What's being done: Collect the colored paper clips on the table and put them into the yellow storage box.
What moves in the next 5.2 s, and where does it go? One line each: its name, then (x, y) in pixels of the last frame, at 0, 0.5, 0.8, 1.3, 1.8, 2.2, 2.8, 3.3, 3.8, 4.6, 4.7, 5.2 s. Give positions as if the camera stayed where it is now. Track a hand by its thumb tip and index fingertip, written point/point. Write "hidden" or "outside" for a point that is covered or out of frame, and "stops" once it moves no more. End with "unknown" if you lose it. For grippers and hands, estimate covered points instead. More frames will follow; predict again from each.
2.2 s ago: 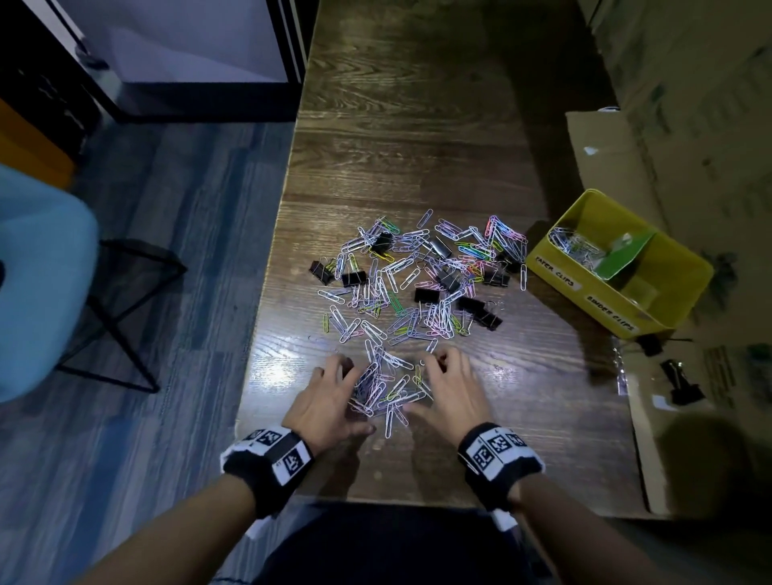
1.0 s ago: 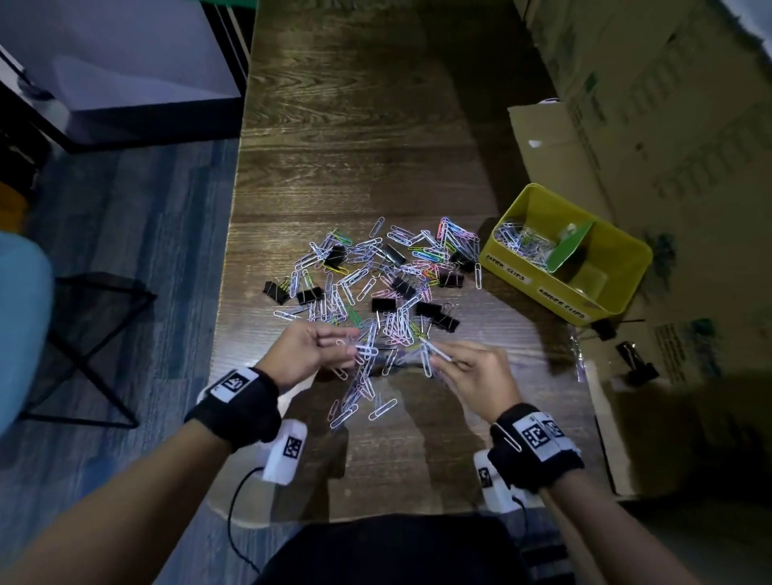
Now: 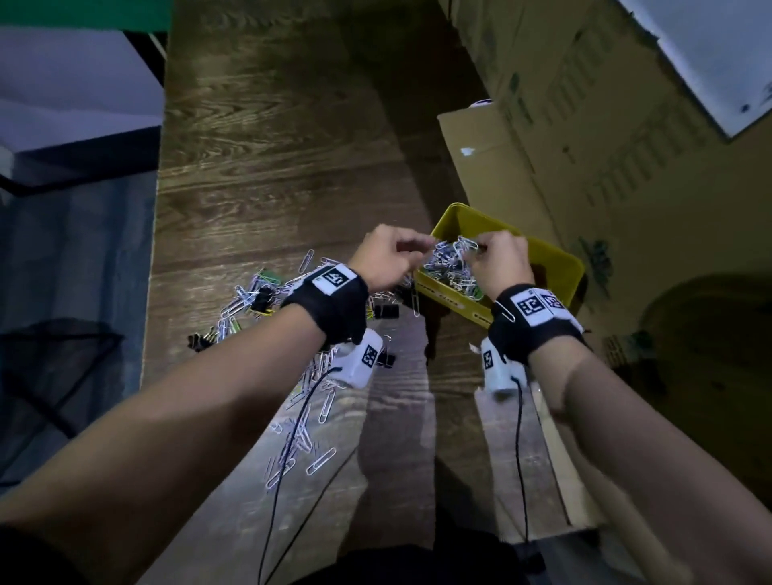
bunch of colored paper clips: hidden (280, 445) (281, 447) (282, 456) (276, 445) (277, 437) (451, 265) (455, 259) hidden hidden hidden hidden
bunch of colored paper clips: hidden hidden hidden hidden hidden hidden hidden hidden hidden (290, 460) (282, 463) (291, 441)
left hand: (423, 261)/(435, 247) (235, 371)/(250, 362) (270, 453)/(270, 413) (282, 475)/(285, 440) (269, 450)/(273, 444) (266, 439)/(260, 429) (446, 258)/(442, 249) (438, 244)/(447, 245) (271, 364)/(283, 356) (283, 475)/(293, 419) (277, 488)/(285, 431) (280, 474)/(288, 464)
right hand: (464, 254)/(470, 240) (341, 405)/(338, 400) (297, 481)/(296, 452) (298, 472)/(297, 427) (316, 441)/(318, 437) (310, 431)/(313, 432) (461, 272)/(466, 270) (465, 248)/(461, 248) (415, 273)/(405, 265) (290, 477)/(285, 423) (288, 481)/(284, 418) (310, 452)/(293, 436)

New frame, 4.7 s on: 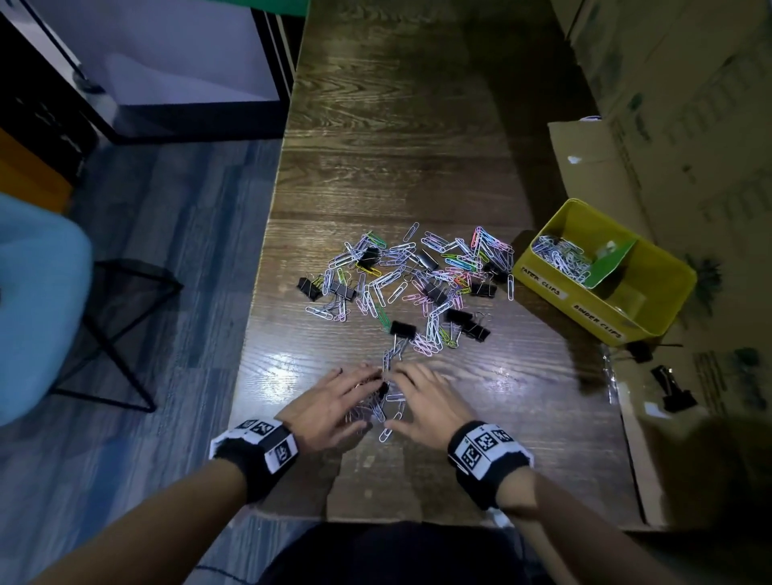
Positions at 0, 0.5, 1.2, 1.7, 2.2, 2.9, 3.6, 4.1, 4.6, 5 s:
bunch of colored paper clips: (378, 404) (380, 390) (395, 363) (540, 245) (588, 231) hidden hidden hidden hidden hidden
bunch of colored paper clips: hidden hidden hidden hidden hidden (429, 337) (429, 337) (422, 357) (415, 378) (387, 387)
black binder clip: (403, 329) (403, 329) (403, 329) hidden hidden (404, 334) (375, 275) stops
black binder clip: (458, 317) (458, 317) (458, 317) hidden hidden (463, 319) (460, 315) (479, 309) (500, 303) (500, 303)
left hand: (372, 425)/(381, 377) (366, 417)/(372, 411) (361, 368)/(364, 355) (517, 252)/(525, 240) (571, 240)/(577, 241) (411, 360)/(423, 323) (408, 307)/(413, 289) (439, 377)/(453, 348) (395, 400)/(419, 380) (381, 403)/(394, 359)
right hand: (382, 421)/(383, 365) (398, 402)/(382, 385) (424, 369)/(419, 358) (559, 265)/(572, 241) (603, 217)/(606, 204) (468, 322)/(455, 304) (459, 330)/(447, 308) (504, 313)/(494, 296) (429, 391)/(422, 365) (381, 414)/(394, 362)

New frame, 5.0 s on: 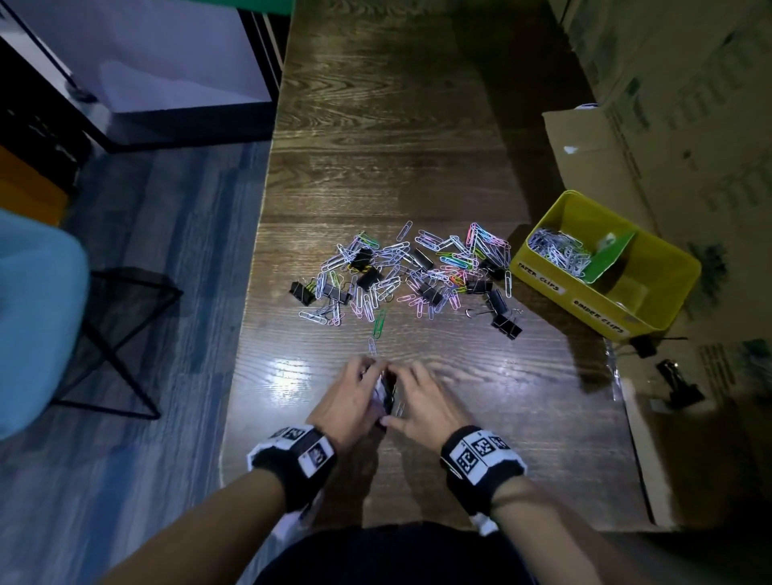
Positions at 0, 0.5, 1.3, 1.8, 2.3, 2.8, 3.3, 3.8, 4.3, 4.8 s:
bunch of colored paper clips: (384, 391) (393, 394) (417, 353) (572, 222) (574, 239) hidden hidden hidden hidden hidden
black binder clip: (368, 279) (368, 279) (368, 279) (368, 279) (368, 279) (368, 279) (394, 305) (383, 296) (389, 277) (389, 277)
black binder clip: (429, 293) (429, 293) (429, 293) (430, 293) (430, 293) (430, 293) (444, 283) stops
left hand: (378, 408)/(390, 363) (379, 399)/(392, 374) (402, 359)/(405, 349) (555, 225)/(560, 213) (573, 235)/(569, 221) (376, 310)/(388, 296) (390, 330)/(407, 307) (377, 312)/(384, 292) (386, 353)/(390, 331) (383, 399)/(383, 354)
right hand: (378, 420)/(391, 365) (393, 410)/(397, 377) (445, 362)/(440, 353) (581, 237)/(579, 240) (583, 244)/(580, 230) (446, 326)/(418, 293) (454, 311)/(435, 274) (400, 357)/(396, 322) (407, 360)/(415, 313) (388, 415)/(418, 335)

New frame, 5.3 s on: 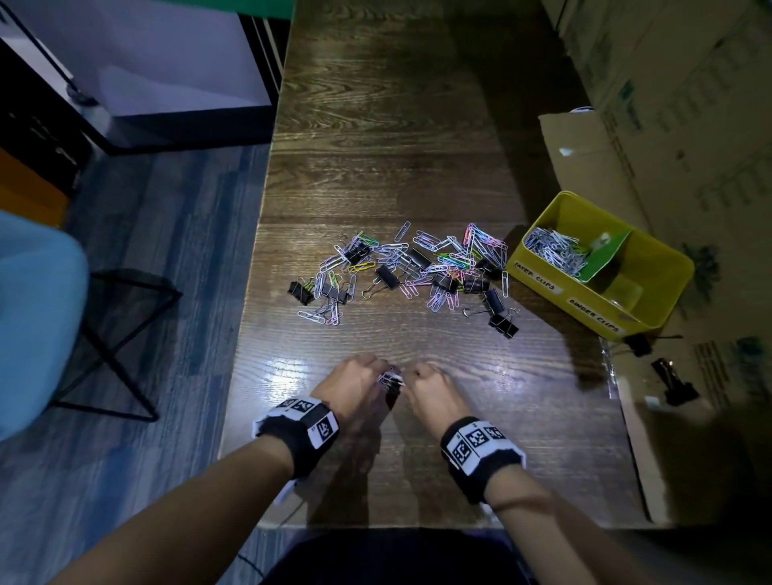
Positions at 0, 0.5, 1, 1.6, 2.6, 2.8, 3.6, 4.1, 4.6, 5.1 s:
bunch of colored paper clips: (391, 380) (392, 332) (596, 222) hidden hidden hidden hidden hidden hidden hidden
bunch of colored paper clips: hidden hidden hidden hidden hidden hidden (409, 373) (401, 373) (407, 377) (442, 320)
black binder clip: (475, 285) (475, 285) hidden hidden (484, 255) (479, 261) (460, 278) stops
left hand: (382, 383)/(391, 367) (396, 335)/(386, 324) (575, 239)/(581, 233) (431, 262)/(441, 262) (449, 329)/(451, 308) (453, 316)/(459, 286) (413, 350)/(410, 321) (401, 396)/(400, 338) (394, 381)/(404, 372) (423, 331)/(429, 318)
right hand: (409, 391)/(405, 380) (456, 335)/(462, 327) (600, 211)/(605, 205) (524, 251)/(515, 228) (495, 257)/(490, 248) (491, 264)/(486, 253) (428, 351)/(439, 314) (400, 403)/(416, 334) (429, 387)/(419, 377) (493, 327)/(495, 316)

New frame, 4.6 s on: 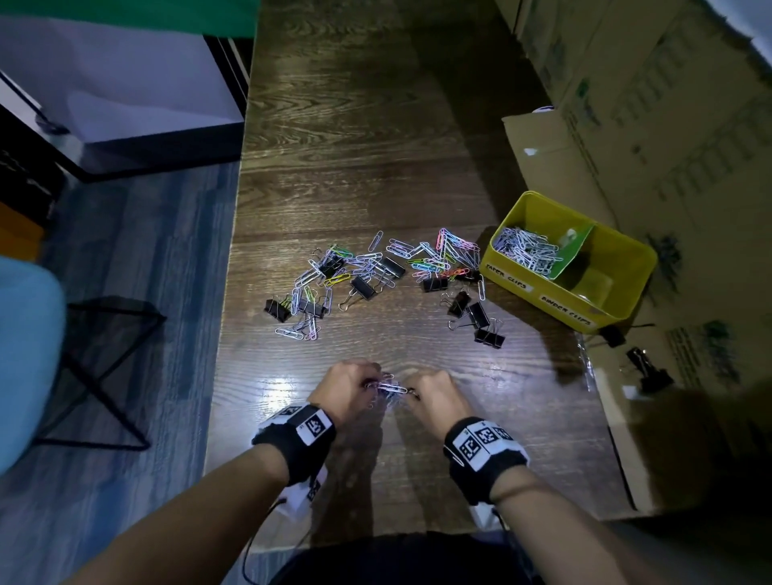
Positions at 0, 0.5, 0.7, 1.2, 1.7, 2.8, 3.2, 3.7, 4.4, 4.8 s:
bunch of colored paper clips: (387, 386) (415, 328) (481, 262) (536, 235) hidden hidden hidden hidden hidden hidden
bunch of colored paper clips: (443, 253) (443, 253) (443, 253) (443, 253) (443, 253) (443, 253) (443, 253) (458, 253) (461, 312) (446, 324)
black binder clip: (478, 316) (478, 316) (478, 316) (478, 316) (478, 316) (478, 316) (478, 316) (473, 337) (522, 340) (550, 341)
black binder clip: (458, 304) (458, 304) (458, 304) (458, 304) (458, 304) (458, 304) (448, 323) (366, 308) stops
black binder clip: (434, 283) (434, 283) (435, 284) (436, 286) (437, 288) (486, 285) (534, 318) (552, 323) (578, 330) (578, 330)
left hand: (374, 392)/(385, 382) (399, 339)/(403, 326) (460, 269)/(467, 254) (522, 246)/(532, 226) (441, 291)/(435, 284) (487, 274)/(488, 267) (447, 335)/(451, 315) (466, 247)/(466, 220) (436, 344)/(466, 302) (425, 323)/(439, 281)
right hand: (410, 394)/(400, 385) (465, 331)/(467, 320) (521, 277)/(523, 267) (546, 225)/(540, 215) (471, 330)/(468, 297) (481, 295)/(487, 264) (527, 326)/(534, 307) (480, 349)/(479, 332) (507, 338)/(500, 304) (472, 365)/(464, 318)

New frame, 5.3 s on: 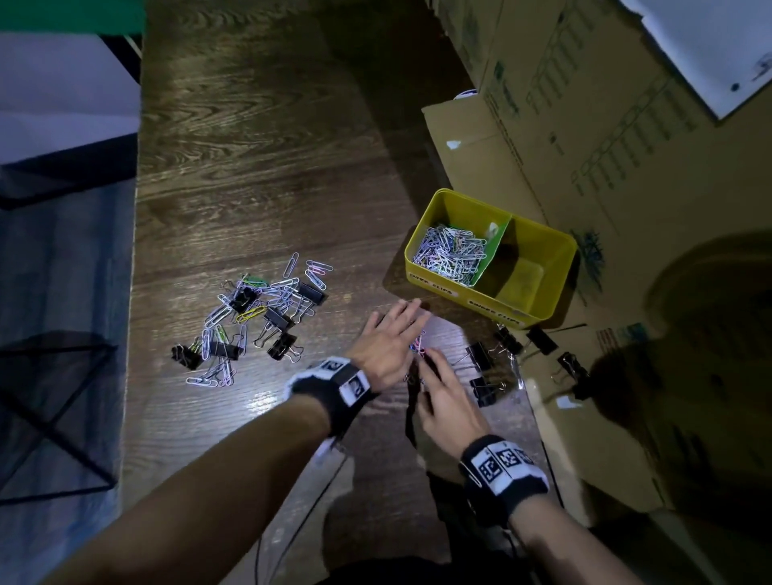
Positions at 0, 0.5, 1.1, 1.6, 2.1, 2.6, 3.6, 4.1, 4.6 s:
bunch of colored paper clips: (416, 347) (378, 421) (334, 426) (346, 422) (384, 399) (444, 260) hidden hidden hidden
bunch of colored paper clips: hidden hidden hidden hidden (331, 420) (331, 420) (354, 422) (316, 430) (317, 434)
left hand: (409, 349)/(426, 311) (367, 430)/(381, 396) (321, 440)/(324, 390) (331, 422)/(339, 404) (308, 395)/(308, 386) (433, 242)/(434, 237) (340, 451)/(360, 417) (309, 463)/(308, 400) (301, 448)/(306, 437)
right hand: (422, 392)/(417, 350) (380, 418)/(404, 362) (342, 448)/(373, 377) (361, 429)/(358, 414) (389, 408)/(396, 377) (435, 285)/(448, 242) (412, 296)/(409, 277) (310, 472)/(323, 400) (318, 448)/(323, 424)

